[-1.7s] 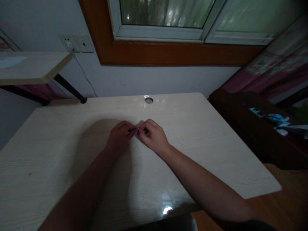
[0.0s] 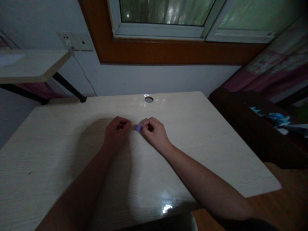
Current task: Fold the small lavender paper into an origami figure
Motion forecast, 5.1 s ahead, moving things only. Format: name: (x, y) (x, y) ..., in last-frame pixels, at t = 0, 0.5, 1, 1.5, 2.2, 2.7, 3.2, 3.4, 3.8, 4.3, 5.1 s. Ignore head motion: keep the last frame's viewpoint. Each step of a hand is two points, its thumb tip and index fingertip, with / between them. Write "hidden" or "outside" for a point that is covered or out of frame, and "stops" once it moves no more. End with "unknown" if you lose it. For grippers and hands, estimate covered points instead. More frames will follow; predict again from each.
left hand: (129, 124)/(129, 124) (137, 129)/(138, 128) (136, 129)/(136, 128) (137, 129)/(135, 126) (136, 127)/(134, 126) (133, 129)/(138, 128) (138, 132)/(138, 127) (138, 132)/(137, 129) (135, 128)/(132, 128) stops
right hand: (144, 127)/(144, 129) (141, 129)/(141, 131) (139, 129)/(139, 130) (138, 130)/(138, 128) (141, 127)/(142, 124) (141, 125)/(144, 122) (142, 125)/(144, 123) (142, 125)/(143, 124) (143, 124)/(141, 124) (139, 128)/(138, 127) (139, 130)/(136, 130)

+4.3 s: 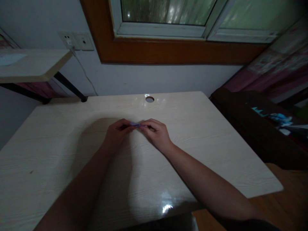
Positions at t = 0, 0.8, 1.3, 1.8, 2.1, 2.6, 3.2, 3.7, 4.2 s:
left hand: (136, 127)/(133, 127) (135, 128)/(131, 127) (134, 127)/(130, 127) (138, 130)/(135, 122) (137, 130)/(135, 128) (135, 128)/(133, 128) (133, 126)/(130, 127) (134, 127)/(132, 127) (128, 122)/(126, 124)

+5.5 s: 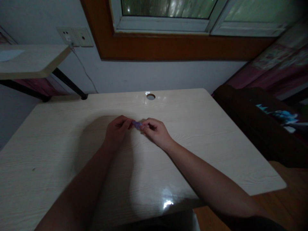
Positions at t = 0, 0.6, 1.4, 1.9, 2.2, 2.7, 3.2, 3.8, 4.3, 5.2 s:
left hand: (131, 120)/(133, 124) (139, 127)/(137, 126) (133, 121)/(132, 124) (134, 123)/(134, 126) (132, 121)/(134, 124) (128, 118)/(134, 123) (138, 125)/(136, 125) (137, 123)/(137, 125) (139, 125)/(139, 128) (137, 123)/(137, 124)

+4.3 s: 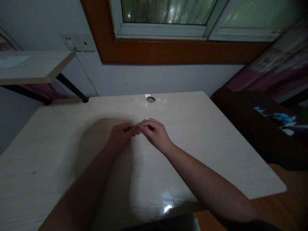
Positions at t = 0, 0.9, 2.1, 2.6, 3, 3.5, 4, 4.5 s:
small folded lavender paper: (138, 127) (138, 125) (141, 119) (136, 125) (137, 126) stops
left hand: (139, 128)/(139, 131) (137, 126)/(137, 126) (125, 118)/(128, 120) (132, 122)/(130, 115) (134, 124)/(131, 117) (134, 123)/(133, 125) (135, 124)/(133, 124) (136, 127)/(136, 127)
right hand: (140, 127)/(139, 128) (143, 125)/(143, 127) (149, 119)/(147, 121) (142, 128)/(139, 128) (141, 128)/(140, 122) (143, 125)/(142, 126) (144, 123)/(143, 124) (142, 126)/(140, 127)

